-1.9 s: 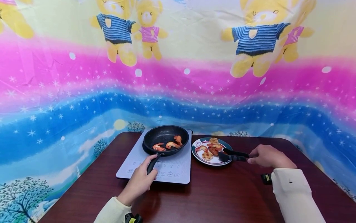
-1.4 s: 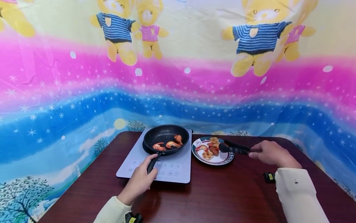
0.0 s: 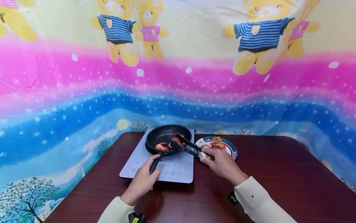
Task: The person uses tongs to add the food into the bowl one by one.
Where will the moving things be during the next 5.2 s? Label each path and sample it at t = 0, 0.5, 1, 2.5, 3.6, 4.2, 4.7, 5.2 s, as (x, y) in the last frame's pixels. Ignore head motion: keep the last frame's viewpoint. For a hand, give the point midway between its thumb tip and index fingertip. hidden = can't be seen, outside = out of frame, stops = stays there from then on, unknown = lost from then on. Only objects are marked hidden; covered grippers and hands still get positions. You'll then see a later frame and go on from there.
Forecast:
black tongs: (189, 146) (191, 147) (192, 148) (232, 136) (233, 148) stops
right hand: (203, 156) (203, 158) (207, 157) (248, 145) (247, 160) (247, 160) (248, 159) (249, 157)

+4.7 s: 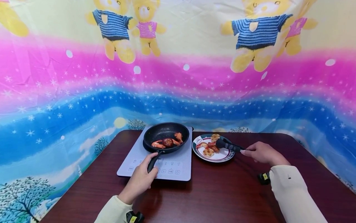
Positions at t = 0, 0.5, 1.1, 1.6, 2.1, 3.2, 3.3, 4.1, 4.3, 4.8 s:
black tongs: (231, 146) (231, 144) (232, 143) (226, 146) (219, 147) (215, 143) (215, 138) (180, 130) (178, 132) (181, 130)
small red-orange shrimp: (211, 145) (211, 145) (211, 145) (211, 145) (209, 143) (205, 139) (204, 135) (170, 128) (169, 133) (170, 135)
right hand: (245, 156) (246, 155) (247, 153) (242, 155) (232, 153) (227, 150) (227, 147) (190, 135) (187, 136) (190, 135)

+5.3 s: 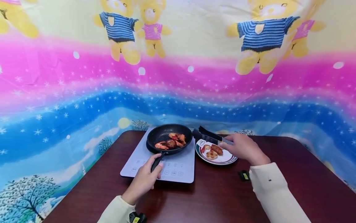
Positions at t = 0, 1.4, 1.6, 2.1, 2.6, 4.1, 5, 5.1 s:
black tongs: (210, 136) (213, 149) (215, 148) (214, 150) (212, 150) (205, 134) (195, 144) (195, 144)
pale shrimp with red tail: (205, 148) (205, 148) (205, 148) (204, 147) (205, 146) (191, 122) (180, 136) (180, 136)
right hand: (223, 142) (226, 156) (229, 154) (226, 160) (222, 163) (215, 144) (206, 153) (206, 153)

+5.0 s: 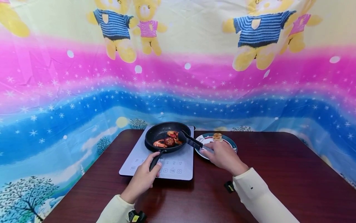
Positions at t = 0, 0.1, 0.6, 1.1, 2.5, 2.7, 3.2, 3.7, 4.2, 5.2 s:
black tongs: (193, 142) (193, 142) (194, 139) (198, 136) (219, 138) (223, 142) (227, 146) (226, 146) (220, 145) (216, 147)
brown chicken wing: (215, 146) (215, 146) (215, 146) (215, 146) (215, 146) (215, 146) (215, 146) (215, 146) (209, 144) (205, 143)
right hand: (204, 150) (204, 150) (206, 148) (210, 146) (230, 144) (236, 149) (240, 152) (241, 156) (233, 157) (228, 155)

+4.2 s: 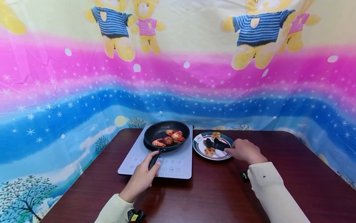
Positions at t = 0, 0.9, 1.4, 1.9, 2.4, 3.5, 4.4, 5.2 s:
black tongs: (219, 144) (215, 146) (214, 146) (214, 146) (214, 146) (214, 143) (213, 148) (213, 144)
brown chicken wing: (208, 142) (204, 142) (203, 142) (202, 142) (201, 142) (202, 142) (200, 142) (202, 137)
right hand: (232, 156) (226, 154) (226, 153) (225, 154) (224, 156) (225, 152) (223, 156) (224, 152)

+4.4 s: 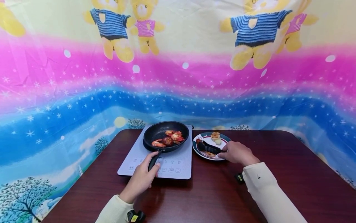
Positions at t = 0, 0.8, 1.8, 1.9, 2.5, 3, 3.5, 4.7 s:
black tongs: (212, 148) (212, 144) (192, 140) (192, 140) (188, 143) (192, 139) (198, 136) (219, 145)
brown chicken wing: (200, 142) (201, 137) (178, 130) (177, 131) (177, 139) (176, 142) stops
right hand: (223, 156) (223, 152) (206, 147) (205, 149) (200, 151) (205, 148) (209, 144) (234, 153)

